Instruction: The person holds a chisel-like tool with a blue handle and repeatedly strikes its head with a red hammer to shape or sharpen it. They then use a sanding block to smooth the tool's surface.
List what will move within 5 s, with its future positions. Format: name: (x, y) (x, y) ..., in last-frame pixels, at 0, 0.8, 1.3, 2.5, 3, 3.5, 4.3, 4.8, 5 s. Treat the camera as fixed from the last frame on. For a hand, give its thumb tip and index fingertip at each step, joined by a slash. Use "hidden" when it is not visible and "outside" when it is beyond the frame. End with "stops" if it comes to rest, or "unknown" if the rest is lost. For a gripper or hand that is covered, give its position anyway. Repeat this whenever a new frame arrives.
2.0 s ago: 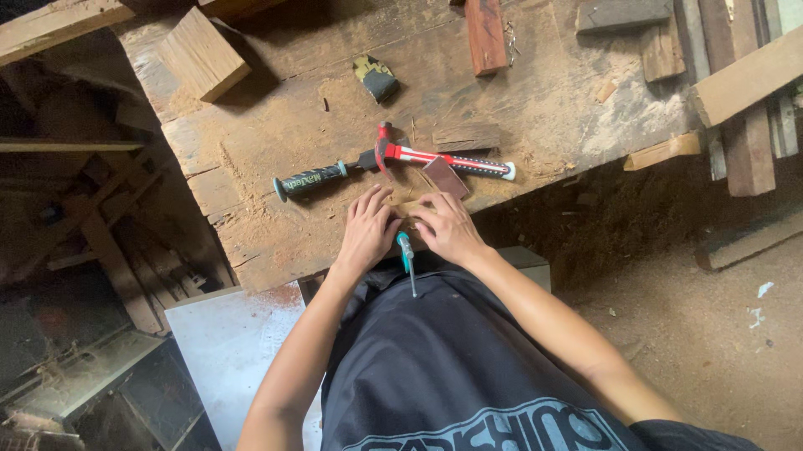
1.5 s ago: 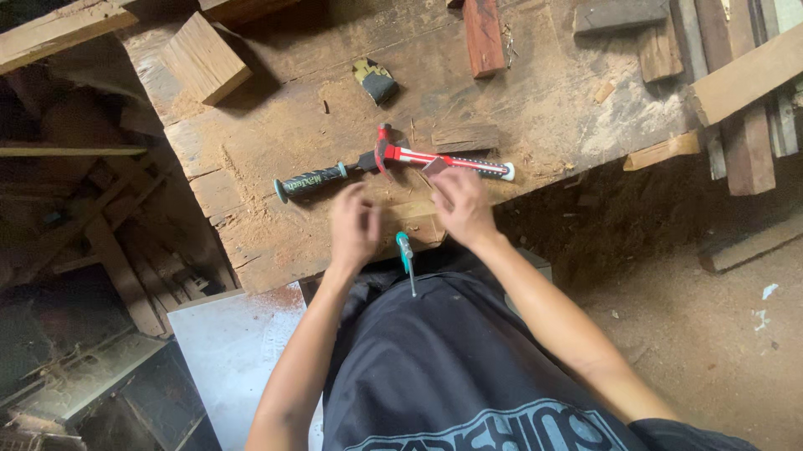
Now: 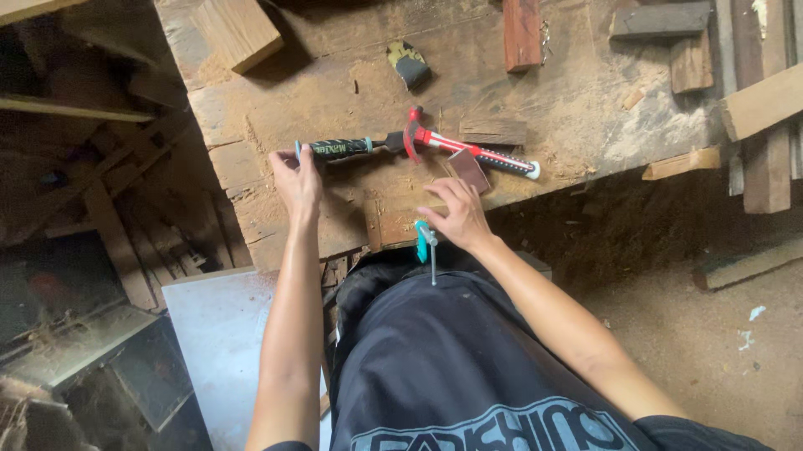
chisel with black and blue handle: (349, 147) (335, 174) (344, 187) (356, 248) (375, 267) (384, 275) (381, 269) (418, 282) (425, 284)
red claw hammer: (457, 147) (457, 147) (457, 147) (491, 159) (478, 159) (475, 166) (446, 181) (464, 179) (466, 184)
left hand: (303, 145)/(295, 154) (287, 156)/(293, 152) (290, 184)/(297, 176) (315, 258)/(310, 264) (378, 281)/(352, 283) (414, 301)/(381, 292) (416, 302)/(402, 301) (445, 301)/(435, 308) (455, 304)/(446, 311)
right hand: (422, 212)/(428, 192) (422, 212)/(424, 198) (440, 226)/(439, 216) (473, 159)/(475, 149) (491, 169)/(495, 154) (492, 185)/(498, 172) (448, 217)/(463, 212) (475, 206)/(478, 205) (480, 207)/(483, 208)

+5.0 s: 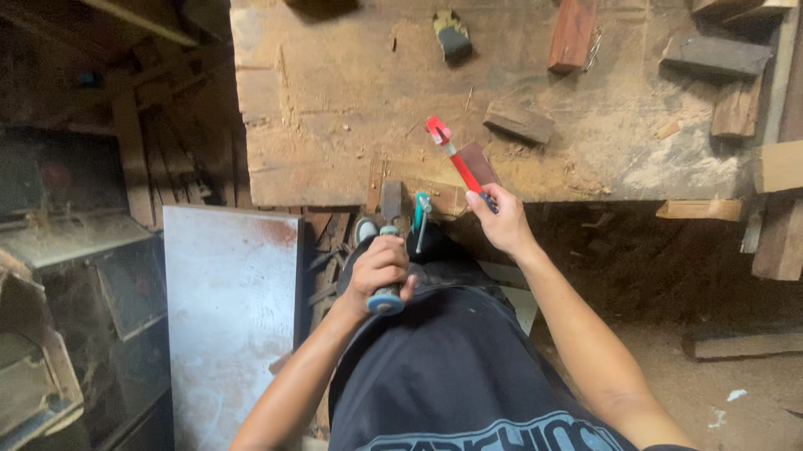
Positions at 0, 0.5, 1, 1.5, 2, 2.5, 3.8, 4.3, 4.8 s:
chisel with black and blue handle: (389, 243) (372, 227) (359, 215) (366, 213) (372, 208) (376, 193) stops
red claw hammer: (460, 165) (465, 182) (465, 215) (460, 246) (466, 249) (428, 312) (428, 320) (429, 294) (427, 303)
left hand: (415, 275)/(404, 278) (400, 264)/(386, 263) (369, 260)/(365, 250) (381, 256)/(373, 249) (383, 245)/(378, 239) (390, 235)/(385, 221) (391, 237)/(383, 219) (391, 224)/(388, 214) (391, 224)/(384, 213)
right hand: (470, 196)/(474, 199) (465, 210)/(468, 216) (448, 248)/(458, 259) (447, 274)/(458, 274) (460, 278)/(469, 276) (436, 303)/(458, 312) (440, 293)/(460, 311) (438, 284)/(456, 305) (441, 284)/(457, 303)

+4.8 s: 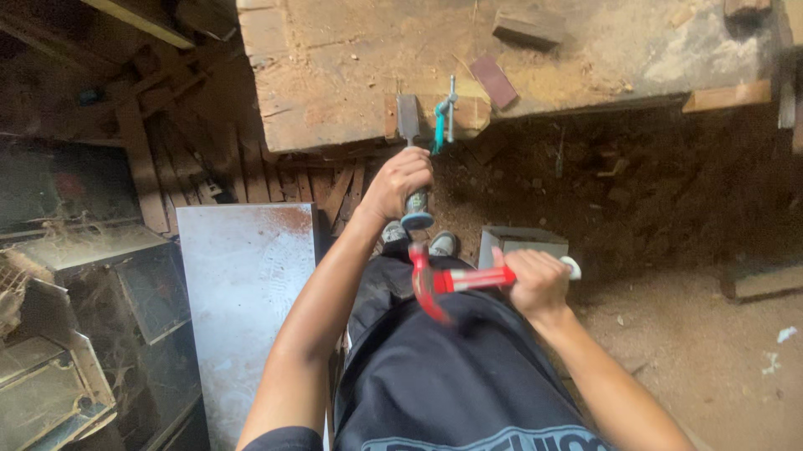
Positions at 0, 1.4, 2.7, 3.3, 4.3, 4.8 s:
left hand: (431, 196)/(422, 185) (429, 199)/(425, 184) (429, 214)/(422, 195) (427, 208)/(421, 193) (426, 208)/(421, 201) (420, 207)/(418, 194)

